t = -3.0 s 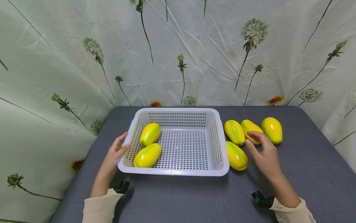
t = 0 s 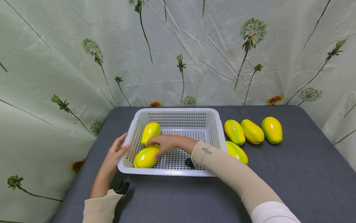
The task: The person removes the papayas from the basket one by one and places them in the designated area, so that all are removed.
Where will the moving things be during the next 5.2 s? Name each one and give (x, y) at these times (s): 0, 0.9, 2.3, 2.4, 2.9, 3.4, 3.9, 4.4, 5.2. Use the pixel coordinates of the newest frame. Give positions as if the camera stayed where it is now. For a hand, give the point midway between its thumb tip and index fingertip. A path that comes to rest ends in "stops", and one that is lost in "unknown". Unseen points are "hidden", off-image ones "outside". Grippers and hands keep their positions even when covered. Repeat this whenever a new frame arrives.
yellow-green papaya: (147, 157) (151, 157) (164, 139) (165, 138) (174, 134) (187, 133) (204, 134) (219, 135) (247, 141)
right hand: (148, 154) (150, 155) (165, 138) (166, 137) (176, 133) (189, 133) (207, 134) (223, 136) (251, 142)

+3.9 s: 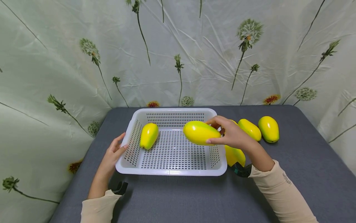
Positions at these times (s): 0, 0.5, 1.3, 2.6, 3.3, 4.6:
yellow-green papaya: (202, 133) (217, 135) (244, 140) (251, 154) stops
right hand: (205, 134) (221, 135) (249, 141) (256, 154) (254, 143) (216, 114)

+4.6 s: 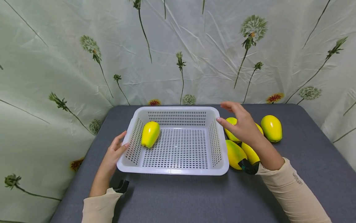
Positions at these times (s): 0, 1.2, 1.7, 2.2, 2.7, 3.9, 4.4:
yellow-green papaya: (150, 134) (150, 134) (150, 134) (150, 136) (152, 141) (157, 133) (161, 130)
right hand: (218, 112) (162, 120) (152, 128) (148, 133) (147, 138) (152, 130) (158, 127)

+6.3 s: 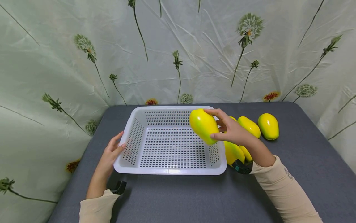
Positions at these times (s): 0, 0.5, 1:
yellow-green papaya: (204, 126) (224, 130) (248, 134)
right hand: (206, 123) (227, 126) (252, 130)

